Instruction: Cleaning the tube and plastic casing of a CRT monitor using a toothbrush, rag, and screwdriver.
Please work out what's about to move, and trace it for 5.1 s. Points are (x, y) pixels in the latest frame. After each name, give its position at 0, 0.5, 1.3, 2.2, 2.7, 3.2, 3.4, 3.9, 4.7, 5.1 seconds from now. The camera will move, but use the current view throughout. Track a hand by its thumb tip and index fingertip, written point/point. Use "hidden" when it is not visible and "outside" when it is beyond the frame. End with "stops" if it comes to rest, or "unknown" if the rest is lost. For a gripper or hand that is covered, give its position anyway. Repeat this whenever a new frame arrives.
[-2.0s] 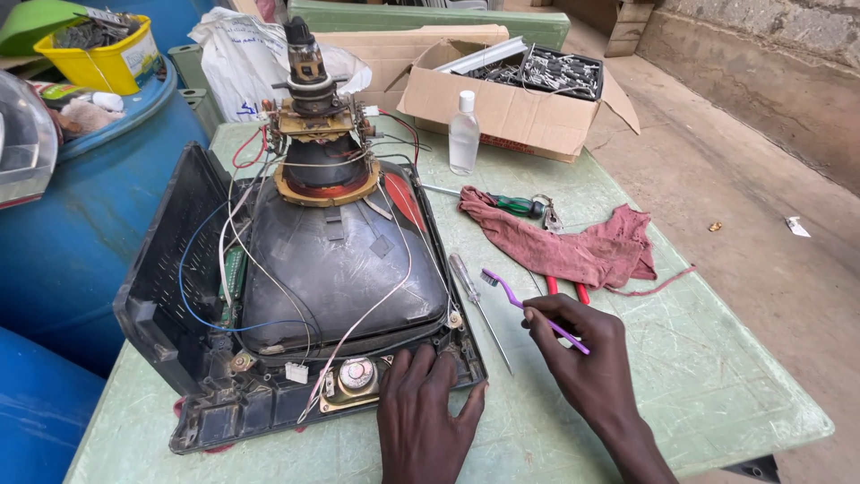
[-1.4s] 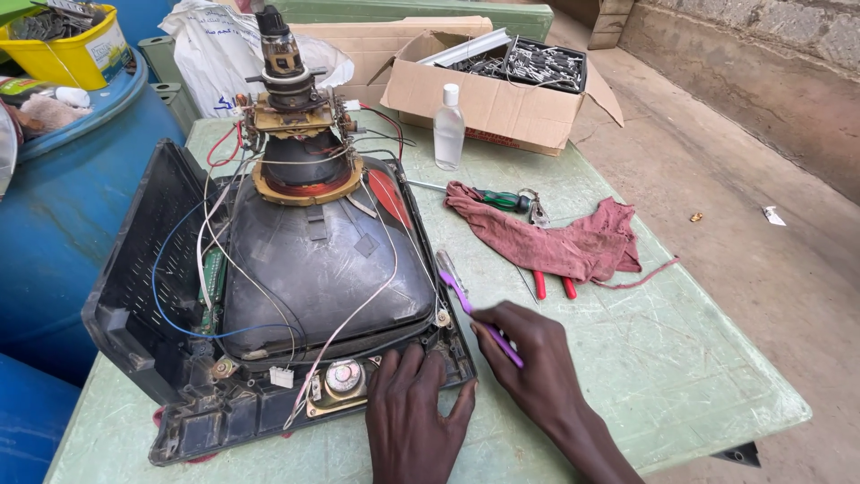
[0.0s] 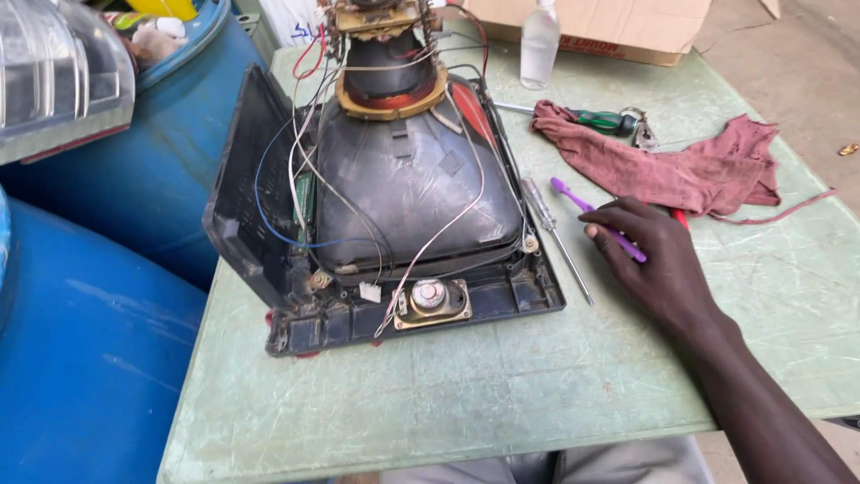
purple toothbrush: (598, 221) (608, 226) outside outside outside outside outside (578, 213) (604, 205) (604, 205)
right hand: (591, 233)/(587, 218) (623, 238)/(609, 213) (384, 431)/(356, 398) (378, 442)/(366, 414) (422, 371)/(416, 376) (391, 450)/(380, 431) (436, 483)/(418, 459) (585, 255)/(573, 214) (560, 301)/(562, 249) (576, 315)/(581, 252)

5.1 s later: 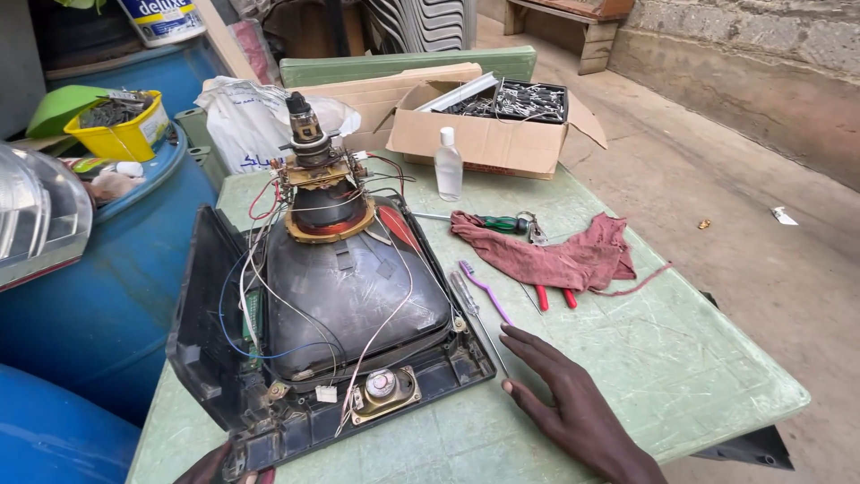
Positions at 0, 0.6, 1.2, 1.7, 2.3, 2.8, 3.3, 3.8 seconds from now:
CRT tube in black front casing: (339, 298) (354, 306) (356, 302) (358, 300) (346, 270) (350, 286) (323, 267) (339, 235)
left hand: (260, 461)/(261, 436) (268, 399)/(219, 381) (257, 369)/(244, 358) (251, 370)/(241, 347) (234, 338)/(235, 327) (235, 354)/(236, 338) (370, 444)/(299, 384) (380, 408)/(331, 380)
right hand: (505, 390)/(502, 335) (485, 351)/(484, 323) (484, 354)/(489, 316) (480, 358)/(480, 325) (489, 310)/(475, 297) (485, 317)/(457, 322) (465, 326)/(442, 318) (479, 283)/(463, 277)

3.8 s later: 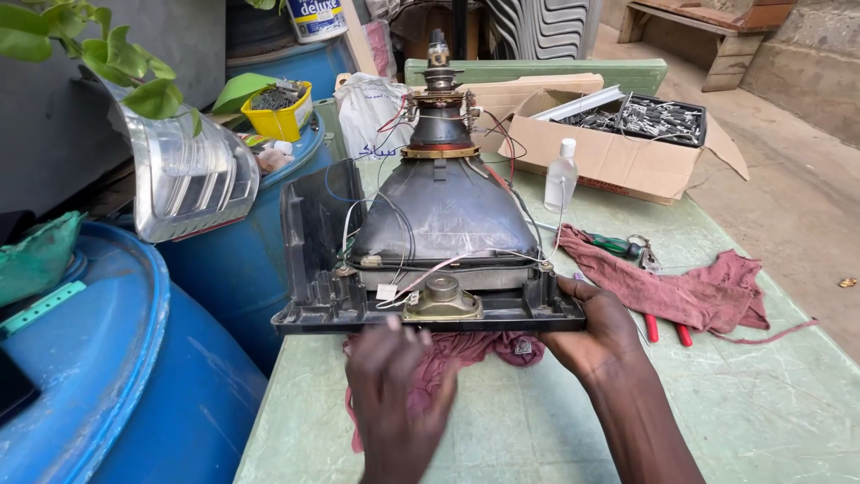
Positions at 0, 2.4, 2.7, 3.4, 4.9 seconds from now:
CRT tube in black front casing: (437, 218) (442, 315) stops
pink rag with white label: (454, 356) (329, 45) (343, 61) (389, 55) (407, 166)
left hand: (463, 374)/(429, 337) outside outside (321, 7)/outside (340, 175)/(340, 182)

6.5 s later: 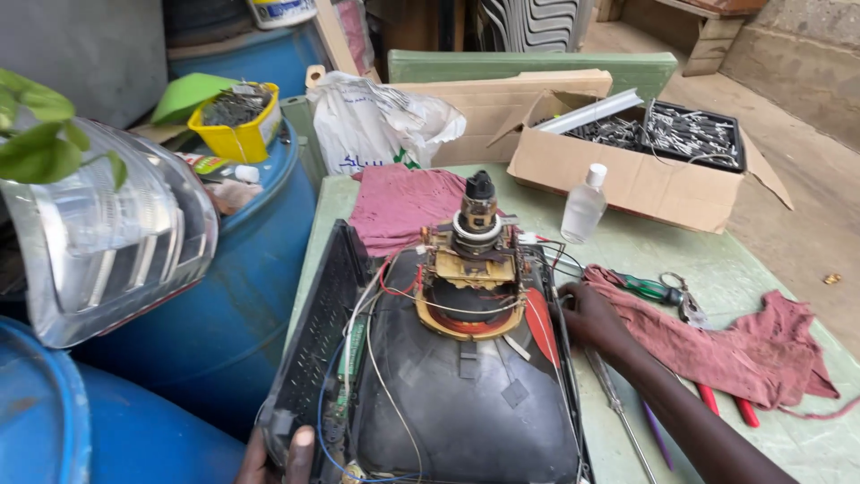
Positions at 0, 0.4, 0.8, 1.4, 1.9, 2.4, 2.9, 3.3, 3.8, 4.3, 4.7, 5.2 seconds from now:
CRT tube in black front casing: (454, 383) (456, 386) (454, 379) (442, 339) (409, 188) (407, 211) (414, 198) (413, 201) (404, 210) stops
left hand: (305, 429)/(289, 400) (308, 416)/(285, 396) (302, 400)/(285, 390) (273, 358)/(257, 348) (283, 166)/(271, 168) (294, 178)/(287, 179) (318, 160)/(309, 162) (320, 171)/(304, 166) (318, 190)/(303, 176) (315, 192)/(296, 179) stops
right hand: (550, 305)/(556, 297) (548, 317)/(566, 319) (547, 316)/(555, 312) (529, 270)/(534, 276) (489, 173)/(495, 186) (496, 203)/(502, 210) (496, 199)/(504, 206) (493, 194)/(498, 199) (503, 195)/(498, 204) (504, 198)/(500, 206) (504, 203)/(500, 205) (511, 206)/(504, 207)

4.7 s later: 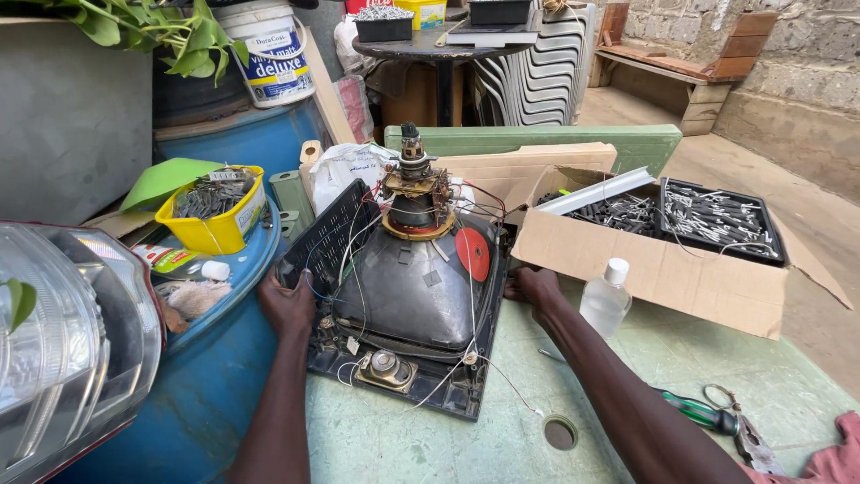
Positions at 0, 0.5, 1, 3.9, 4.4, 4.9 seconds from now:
CRT tube in black front casing: (406, 280) (404, 281) (404, 280) (427, 307) stops
left hand: (307, 271)/(286, 261) (309, 273)/(292, 264) (321, 289)/(272, 280) unknown
right hand: (513, 277)/(509, 279) (522, 281)/(514, 282) (569, 394)/(548, 368) outside outside unknown

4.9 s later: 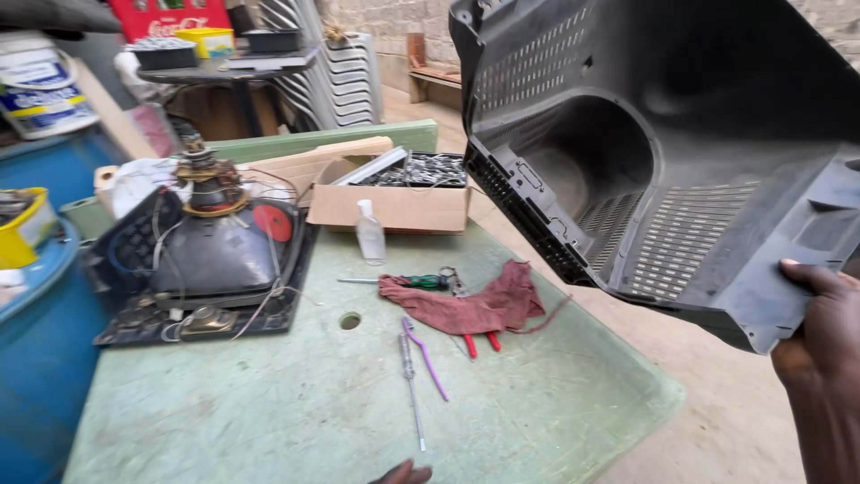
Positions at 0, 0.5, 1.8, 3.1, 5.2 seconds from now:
black plastic rear monitor casing: (658, 168) (617, 167) (858, 142) (845, 295) (773, 311)
left hand: (400, 461)/(417, 452) (422, 433)/(390, 364) (549, 211)/(567, 208) (617, 305)/(642, 336) (578, 311)/(574, 315)
right hand: (788, 268)/(788, 261) (814, 275)/(792, 268) outside unknown

